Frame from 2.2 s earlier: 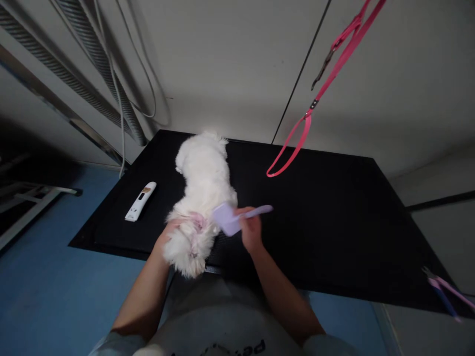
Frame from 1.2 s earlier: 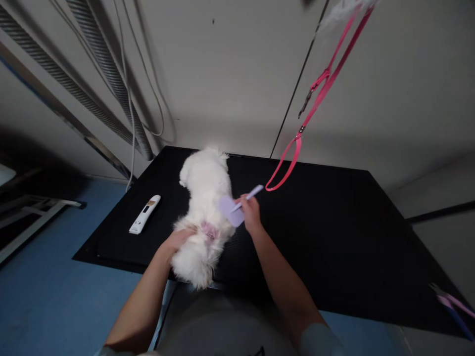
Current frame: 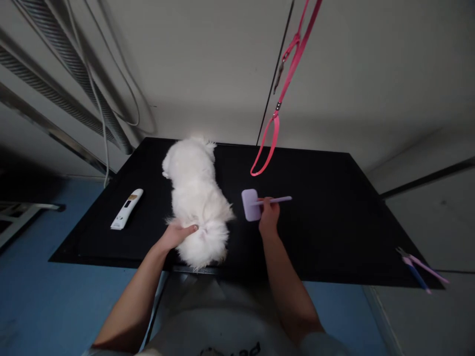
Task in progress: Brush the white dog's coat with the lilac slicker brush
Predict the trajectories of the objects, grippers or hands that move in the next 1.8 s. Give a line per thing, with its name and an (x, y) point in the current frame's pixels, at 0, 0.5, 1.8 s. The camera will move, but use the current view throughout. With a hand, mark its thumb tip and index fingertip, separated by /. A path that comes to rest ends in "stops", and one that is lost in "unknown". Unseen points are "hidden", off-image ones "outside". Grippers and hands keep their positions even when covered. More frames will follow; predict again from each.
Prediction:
lilac slicker brush: (258, 203) (223, 220) (268, 219)
left hand: (198, 225)/(197, 219) (193, 228)/(192, 225) (188, 223)/(187, 224)
right hand: (262, 198)/(261, 201) (234, 200)/(235, 203) (273, 212)/(273, 214)

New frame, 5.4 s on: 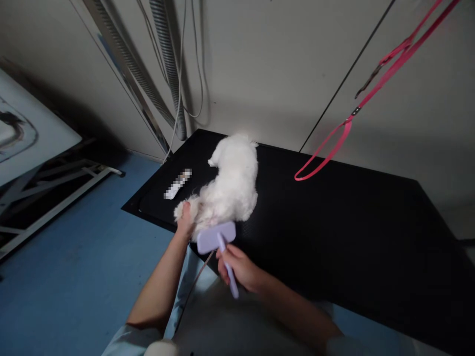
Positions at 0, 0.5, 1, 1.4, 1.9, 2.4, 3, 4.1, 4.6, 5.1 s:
lilac slicker brush: (221, 244) (220, 257) (226, 245) (234, 243) (229, 269) (221, 280) (230, 271) (228, 263) (235, 282) (258, 259)
left hand: (186, 202)/(195, 208) (190, 203)/(195, 210) (198, 203)/(204, 215) (202, 205)/(203, 219) (202, 203)/(202, 216) (205, 203)/(203, 217) (202, 199)/(202, 211) (228, 221)/(213, 220) (229, 222)/(215, 223) (240, 241)/(240, 248)
right hand: (220, 251)/(218, 258) (216, 255)/(216, 264) (219, 260)/(218, 267) (228, 255)/(227, 265) (223, 271)/(225, 279) (219, 280)/(219, 287) (226, 279)/(227, 287) (225, 270)/(223, 276) (237, 282)/(234, 287) (257, 263)/(254, 269)

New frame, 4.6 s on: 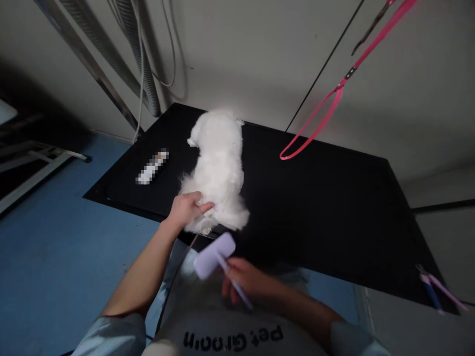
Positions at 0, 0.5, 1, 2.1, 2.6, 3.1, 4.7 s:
lilac slicker brush: (220, 261) (243, 238) (245, 231) (266, 218) (286, 237) (238, 246) (238, 240)
left hand: (212, 204)/(197, 206) (225, 222)/(225, 228) unknown
right hand: (222, 261)/(219, 266) (241, 241)/(239, 247) (243, 251)/(238, 255) (266, 224)/(266, 221) (289, 249)/(289, 240) (233, 265)/(232, 252) (247, 263)/(241, 239)

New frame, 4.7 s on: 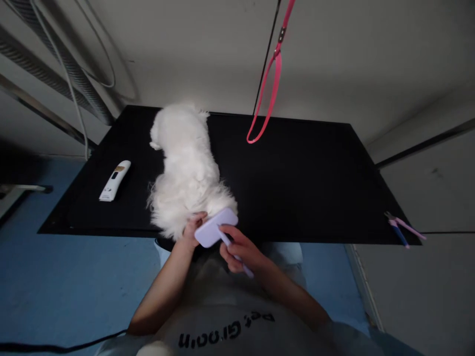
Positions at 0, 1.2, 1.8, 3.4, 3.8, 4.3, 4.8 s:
lilac slicker brush: (220, 233) (226, 228) (197, 250) (191, 190) (211, 175) (181, 201) (171, 250)
right hand: (231, 253)/(224, 232) (237, 249)/(228, 225) (203, 255)/(204, 255) (209, 181)/(208, 185) (215, 178)/(215, 181) (191, 225)/(192, 231) (175, 238)/(176, 248)

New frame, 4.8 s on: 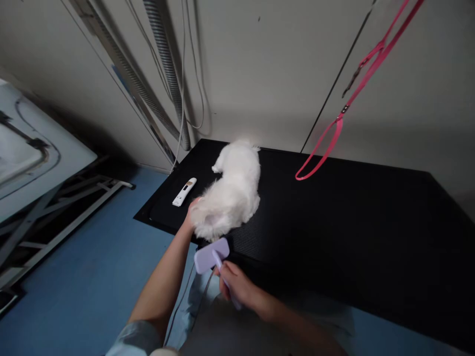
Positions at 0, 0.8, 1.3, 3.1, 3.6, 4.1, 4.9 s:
lilac slicker brush: (215, 260) (233, 252) (231, 260) hidden hidden (371, 272) (323, 223)
small white dog: (234, 186) (239, 192) (239, 192) (248, 190) (246, 193) (248, 190) (250, 189)
left hand: (206, 202)/(206, 205) (222, 198)/(224, 197) (223, 218)/(222, 220) (269, 226)/(273, 222) (269, 226)/(274, 224) (267, 223)/(272, 219) (265, 220)/(265, 217)
right hand: (221, 250)/(218, 260) (230, 262)/(225, 269) (227, 271)/(222, 279) unknown

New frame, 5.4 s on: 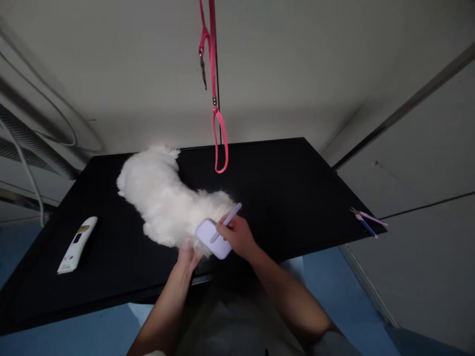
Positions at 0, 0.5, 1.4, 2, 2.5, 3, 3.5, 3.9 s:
lilac slicker brush: (217, 233) (249, 215) (237, 219) (220, 221) (211, 235) (232, 209) (246, 253) (187, 314)
small white dog: (169, 203) (172, 202) (165, 194) (164, 191) (163, 192) (163, 192) (162, 196) (166, 196)
left hand: (201, 229)/(202, 223) (201, 230)/(199, 228) (217, 211)/(219, 203) (222, 195)/(219, 196) (219, 210)/(222, 206) (223, 202)/(221, 202) (219, 215)/(225, 203) (227, 217)/(228, 208)
right hand: (230, 216)/(232, 217) (239, 217)/(241, 216) (235, 214)/(235, 213) (214, 224)/(218, 220) (223, 232)/(226, 230) (215, 217)/(218, 213) (250, 256)/(252, 258) (203, 336)/(194, 331)

